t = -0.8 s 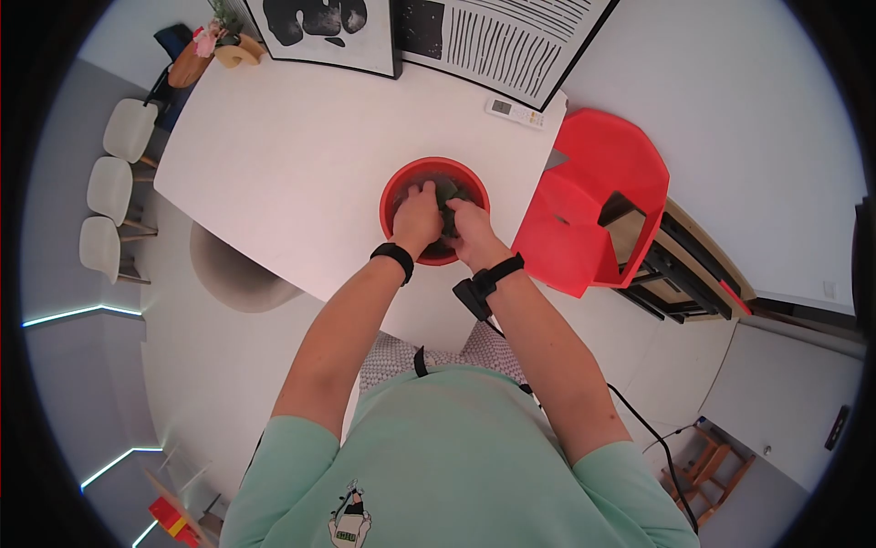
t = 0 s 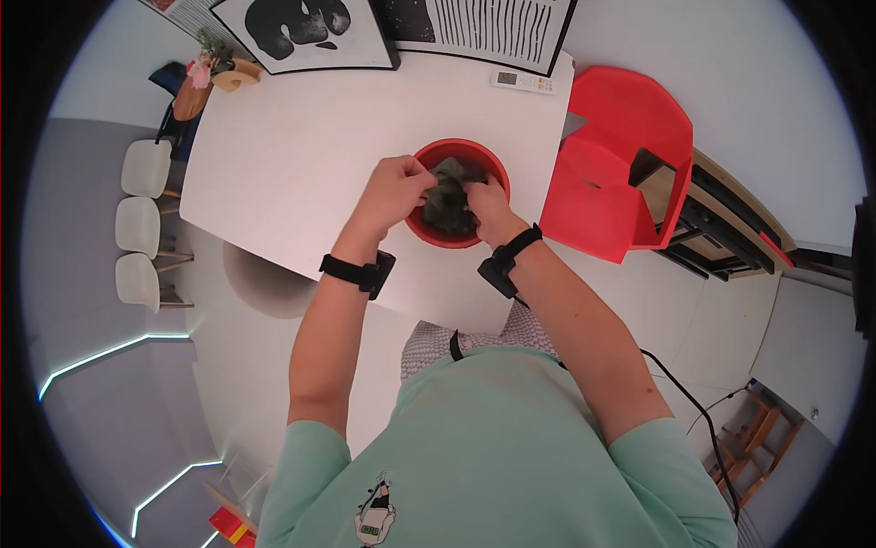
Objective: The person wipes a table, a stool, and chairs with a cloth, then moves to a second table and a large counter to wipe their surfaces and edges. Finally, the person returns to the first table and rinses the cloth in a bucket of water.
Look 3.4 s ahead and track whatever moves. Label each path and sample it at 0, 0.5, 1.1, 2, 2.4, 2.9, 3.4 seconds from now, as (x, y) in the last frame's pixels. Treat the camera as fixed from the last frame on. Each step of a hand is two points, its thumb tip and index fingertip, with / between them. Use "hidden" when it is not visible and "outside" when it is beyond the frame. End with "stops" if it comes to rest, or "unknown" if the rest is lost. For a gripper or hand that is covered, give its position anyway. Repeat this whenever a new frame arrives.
dark green cloth: (446, 199) (440, 193) (455, 199) (435, 184) (455, 194) (464, 200) (464, 200)
left hand: (433, 177)/(430, 184) (415, 159)/(419, 175) (439, 195)/(441, 176) (427, 164)/(428, 175) (450, 209)/(447, 190) (436, 196)/(447, 182) (431, 220)/(438, 195)
right hand: (466, 186)/(475, 173) (462, 167)/(452, 167) (460, 200)/(457, 196) (451, 221)/(451, 218) (484, 210)/(483, 204) (484, 214)/(490, 209) (475, 233)/(465, 226)

